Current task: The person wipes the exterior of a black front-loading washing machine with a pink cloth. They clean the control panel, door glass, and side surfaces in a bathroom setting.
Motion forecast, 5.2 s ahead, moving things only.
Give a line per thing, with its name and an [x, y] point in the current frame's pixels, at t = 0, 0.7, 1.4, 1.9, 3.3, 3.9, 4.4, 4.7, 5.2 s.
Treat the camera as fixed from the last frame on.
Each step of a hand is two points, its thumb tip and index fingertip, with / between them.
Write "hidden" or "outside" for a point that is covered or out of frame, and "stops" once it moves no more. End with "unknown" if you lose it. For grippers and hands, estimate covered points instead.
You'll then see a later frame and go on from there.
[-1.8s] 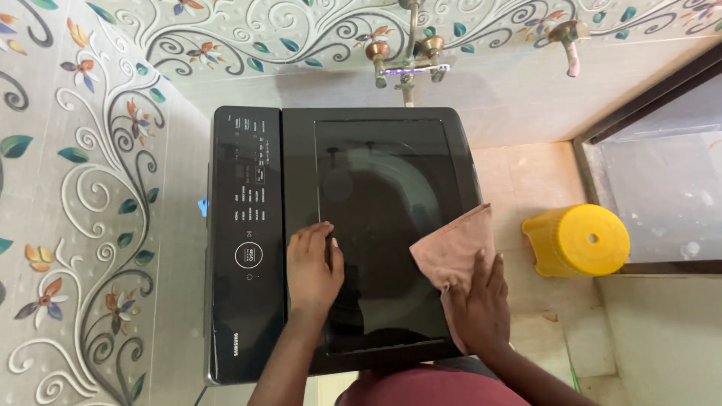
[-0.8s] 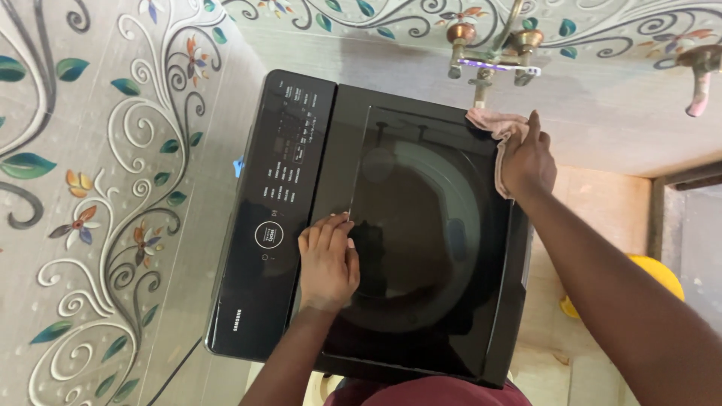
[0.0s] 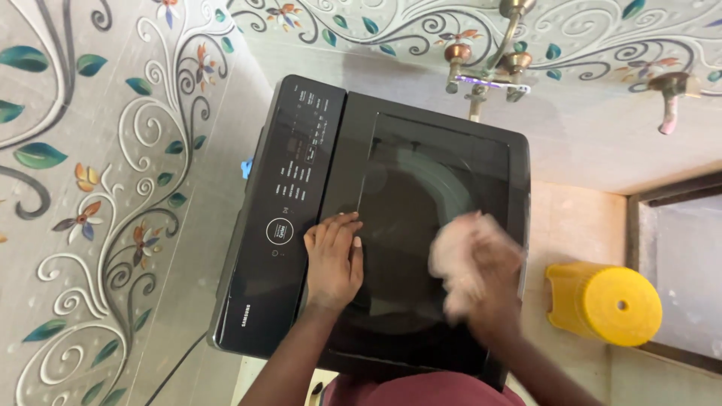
pink cloth: [463, 257] [399, 186] [399, 161] [431, 176] [470, 273] [511, 315] [541, 324] [528, 280] [521, 272]
left hand: [356, 239]/[359, 224] [357, 242]/[355, 225] [359, 240]/[356, 223] [360, 241]/[356, 225] [361, 246]/[356, 228] [363, 245]/[359, 226] [383, 259]/[380, 237] [483, 315]/[483, 269] [513, 326]/[497, 263]
right hand: [463, 280]/[476, 243] [373, 202]/[379, 165] [371, 158]/[385, 128] [436, 161]/[446, 144] [487, 257]/[499, 244] [552, 316]/[547, 305] [577, 319]/[563, 305] [536, 283]/[533, 279] [525, 279]/[525, 276]

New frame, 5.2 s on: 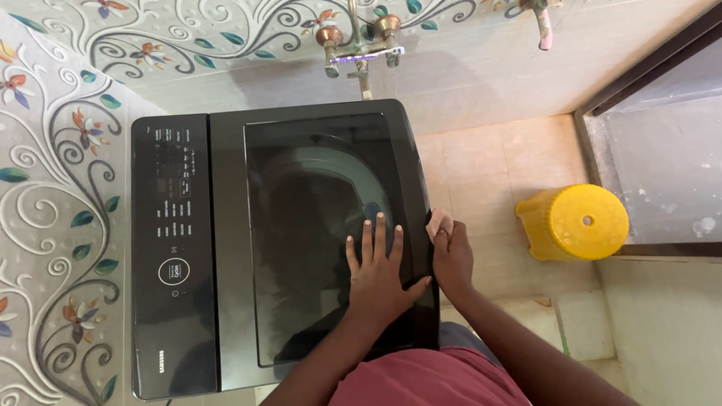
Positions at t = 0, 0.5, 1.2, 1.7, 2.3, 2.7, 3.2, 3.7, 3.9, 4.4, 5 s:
left hand: [426, 280]/[396, 227] [423, 283]/[402, 228] [417, 311]/[405, 261] [396, 370]/[404, 327] [367, 380]/[376, 344] [302, 394]/[310, 357] [275, 386]/[275, 356] [292, 380]/[303, 349] [306, 375]/[320, 347] [344, 364]/[367, 344] [376, 331]/[387, 318]

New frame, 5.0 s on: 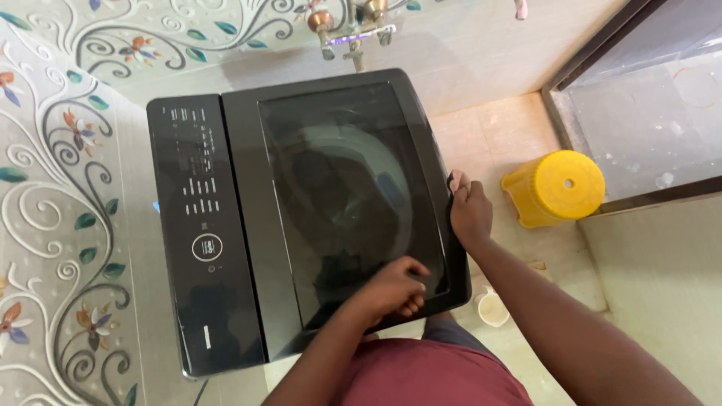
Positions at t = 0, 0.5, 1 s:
pink cloth: [457, 182] [460, 179] [444, 161]
left hand: [421, 288]/[427, 275] [361, 289]/[357, 283] [229, 292]/[230, 295]
right hand: [462, 185]/[464, 189] [464, 186]/[472, 185] [449, 166]/[456, 155]

